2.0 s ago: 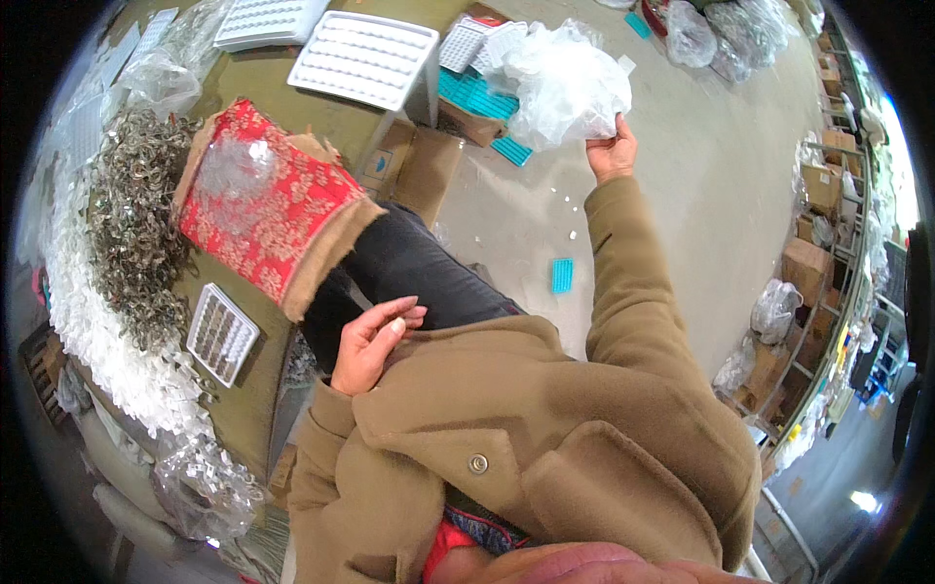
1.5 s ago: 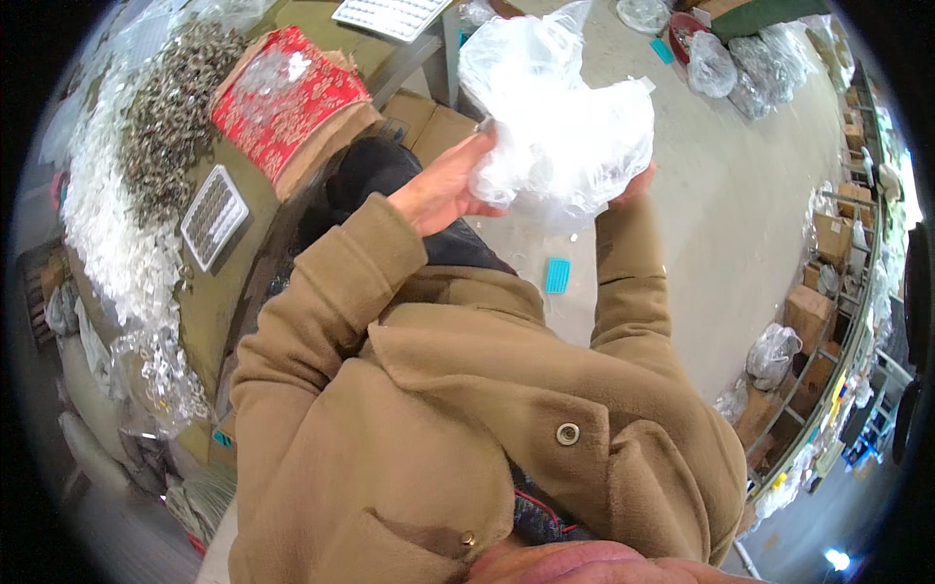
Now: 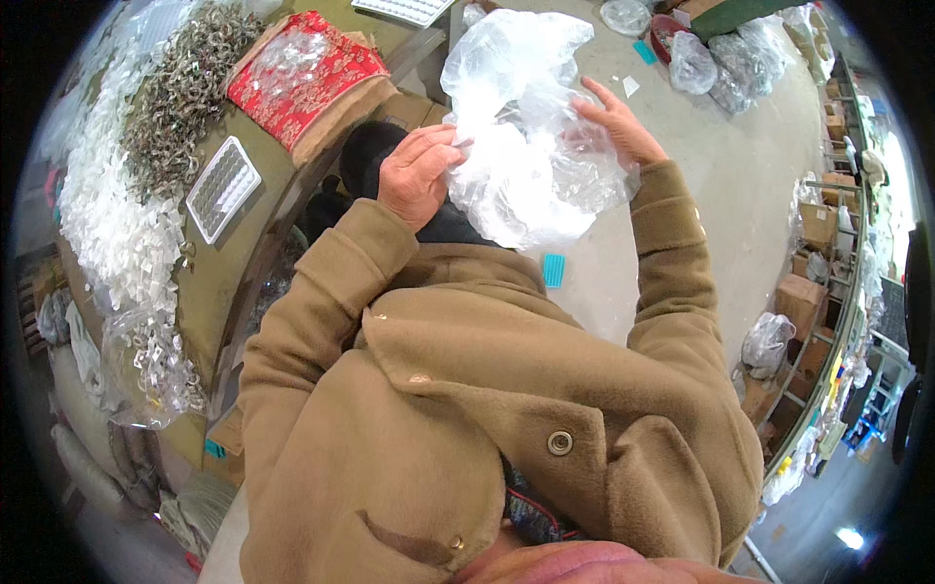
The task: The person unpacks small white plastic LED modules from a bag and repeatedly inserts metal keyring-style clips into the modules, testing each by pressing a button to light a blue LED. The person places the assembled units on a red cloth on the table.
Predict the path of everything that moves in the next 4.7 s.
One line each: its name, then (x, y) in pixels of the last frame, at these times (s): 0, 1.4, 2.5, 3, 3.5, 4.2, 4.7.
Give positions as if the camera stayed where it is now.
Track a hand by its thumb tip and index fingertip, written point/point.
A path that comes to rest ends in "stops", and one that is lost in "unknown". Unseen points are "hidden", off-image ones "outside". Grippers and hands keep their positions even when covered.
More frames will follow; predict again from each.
large translucent plastic bag: (529, 131) (155, 143) (71, 253) (69, 233) (65, 184) (83, 132) (74, 153)
handful of metal keyring clips: hidden hidden (182, 98) (167, 104) (158, 66) (145, 66) (132, 86)
left hand: (447, 155)/(459, 150) (82, 212)/(52, 209) (36, 304)/(40, 295) (38, 285)/(47, 265) unknown

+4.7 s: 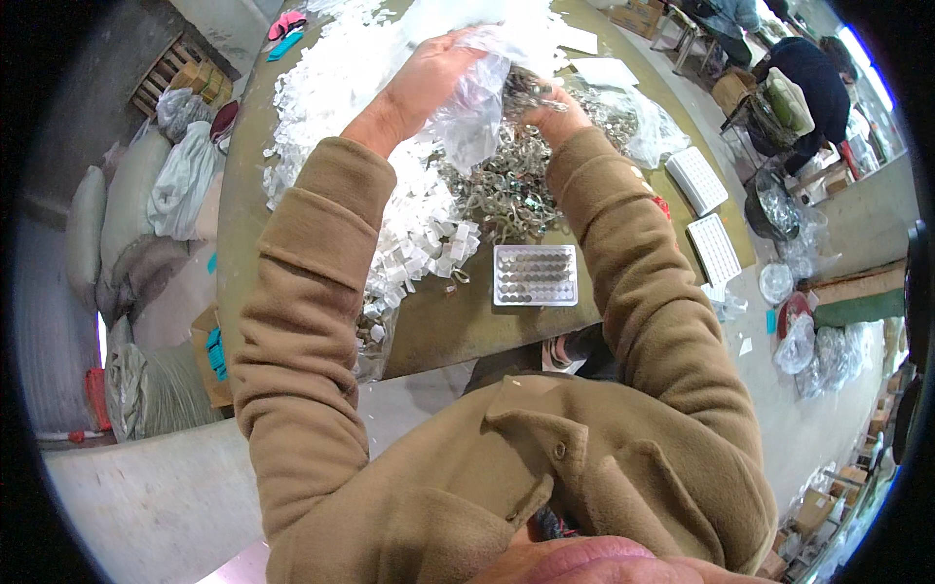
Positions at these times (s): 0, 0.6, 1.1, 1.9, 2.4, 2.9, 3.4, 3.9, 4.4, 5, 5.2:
large translucent plastic bag: (470, 85) (402, 86) (387, 130) (445, 109) (466, 116) (484, 91) (504, 120) (505, 121) (458, 118) (481, 136) (481, 136)
handful of metal keyring clips: (522, 91) (417, 62) hidden hidden hidden hidden hidden hidden hidden hidden hidden
handful of metal keyring clips: hidden hidden hidden (563, 147) (562, 120) hidden hidden hidden hidden hidden hidden
left hand: (474, 53)/(491, 37) (337, 46)/(376, 33) (315, 79)/(344, 74) outside (497, 60)/(482, 52) (473, 126)/(461, 71) (468, 162)/(484, 120) (477, 147)/(480, 125) (538, 118)/(525, 95) (500, 198)/(519, 192) (515, 280)/(529, 272)
right hand: (559, 60)/(539, 44) (438, 88)/(424, 63) (420, 137)/(408, 115) (563, 157)/(550, 136) (562, 123)/(548, 107) (445, 123)/(438, 103) (573, 87)/(572, 65) (593, 115)/(596, 103) (566, 181)/(556, 171) (571, 179)/(565, 164) (574, 167)/(563, 159)

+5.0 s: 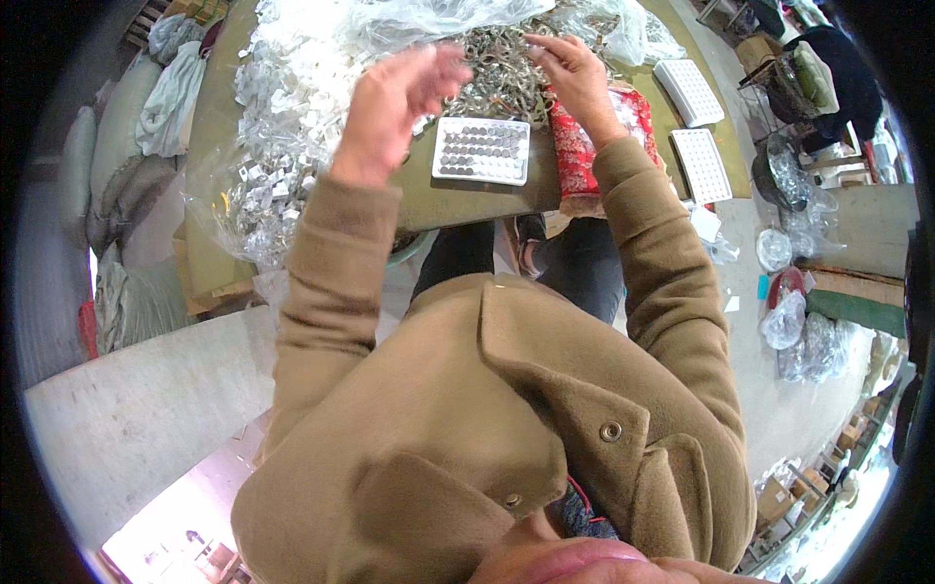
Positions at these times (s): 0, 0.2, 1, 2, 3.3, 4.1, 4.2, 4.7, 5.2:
metal keyring clip with LED: hidden (530, 48) (441, 81) (431, 166) (511, 184) (480, 204) stops
small white plastic module housing: hidden hidden hidden hidden hidden (413, 110) (413, 111) (443, 186) (462, 207)
left hand: (430, 54)/(457, 54) (446, 144)/(467, 139) (396, 146)/(387, 115) (416, 165)/(421, 167) (506, 191)/(505, 186) (411, 113)/(399, 100) (406, 113)/(394, 102) (432, 173)/(446, 177) (448, 193)/(466, 185)
right hand: (531, 56)/(526, 42) (532, 42)/(522, 35) (450, 75)/(439, 70) (445, 151)/(430, 141) (516, 184)/(518, 179) (485, 187)/(491, 184) (485, 188)/(491, 186) (474, 183)/(479, 175) (479, 192)/(482, 189)

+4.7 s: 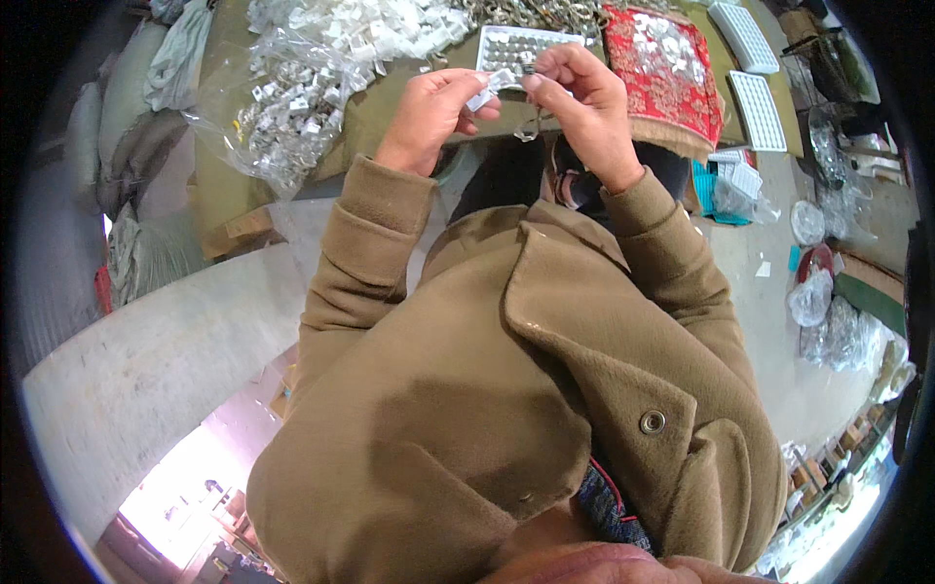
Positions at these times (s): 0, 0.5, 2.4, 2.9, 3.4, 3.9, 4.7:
metal keyring clip with LED: (530, 111) (533, 114) (528, 117) (524, 112) (494, 117) (499, 118) (503, 122)
small white plastic module housing: (489, 91) (513, 112) (496, 80) (486, 76) (468, 87) (483, 92) (485, 89)
left hand: (477, 75)/(493, 82) (497, 95)/(517, 90) (496, 89)/(505, 85) (463, 79)/(487, 73) (467, 99)/(482, 97) (481, 106)/(494, 96) (480, 105)/(488, 91)
right hand: (529, 84)/(534, 77) (534, 95)/(536, 92) (527, 102)/(525, 87) (522, 94)/(528, 83) (568, 80)/(570, 79) (522, 78)/(528, 72) (514, 80)/(512, 73)

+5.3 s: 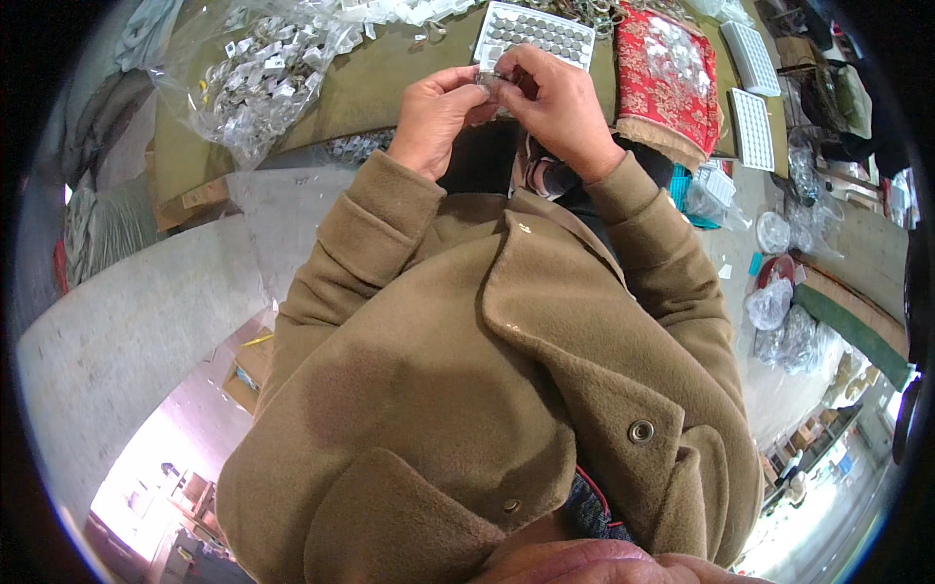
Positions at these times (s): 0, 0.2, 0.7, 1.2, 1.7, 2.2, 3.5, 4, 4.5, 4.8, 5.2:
metal keyring clip with LED: (491, 99) (492, 98) (491, 115) (493, 110) (491, 96) (507, 104) (541, 117) (575, 125) (585, 136) (578, 136) (573, 140)
small white plastic module housing: (486, 73) (488, 76) (489, 75) (477, 65) (476, 61) (500, 74) (545, 77) (580, 105) (601, 105) (597, 108) (591, 106)
silver button battery: hidden hidden hidden (516, 50) (528, 55) (503, 73) hidden hidden hidden hidden hidden
left hand: (485, 85)/(494, 73) (488, 84)/(498, 72) (482, 91)/(493, 85) (474, 74)/(487, 77) (475, 77)/(491, 73) (497, 87)/(507, 85) (520, 71)/(536, 78) (562, 92)/(572, 108) (594, 95)/(606, 108) (590, 99)/(605, 114) (585, 94)/(601, 113)
right hand: (501, 87)/(509, 75) (499, 82)/(506, 71) (505, 96)/(499, 87) (526, 51)/(524, 45) (533, 55)/(534, 43) (519, 77)/(513, 63) (554, 66)/(527, 62) (584, 119)/(584, 90) (660, 83)/(663, 78) (649, 73)/(652, 72) (665, 74)/(666, 71)

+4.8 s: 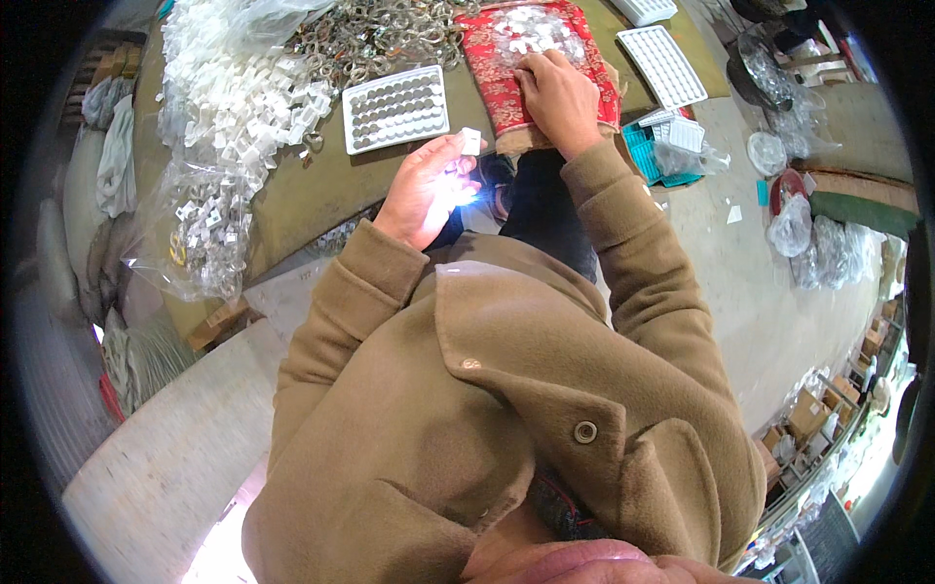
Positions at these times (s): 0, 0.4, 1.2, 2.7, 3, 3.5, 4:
metal keyring clip with LED: (463, 178) (459, 185) (446, 174) (462, 180) (443, 186) (396, 194) (314, 234)
small white plastic module housing: (469, 142) (462, 143) (450, 122) (460, 131) (446, 144) (390, 175) (298, 205)
small clear plastic tab: hidden (532, 59) (510, 83) (473, 124) (453, 136) (390, 167) hidden
left hand: (456, 138)/(482, 142) (448, 137)/(477, 143) (429, 117)/(460, 121) (437, 121)/(461, 131) (433, 133)/(448, 142) (377, 166)/(390, 174) (291, 201)/(297, 193)
right hand: (519, 71)/(525, 67) (531, 64)/(533, 59) (512, 89)/(523, 87) (478, 123)/(476, 117) (460, 134)/(461, 124) (395, 164)/(390, 155) (314, 166)/(310, 161)

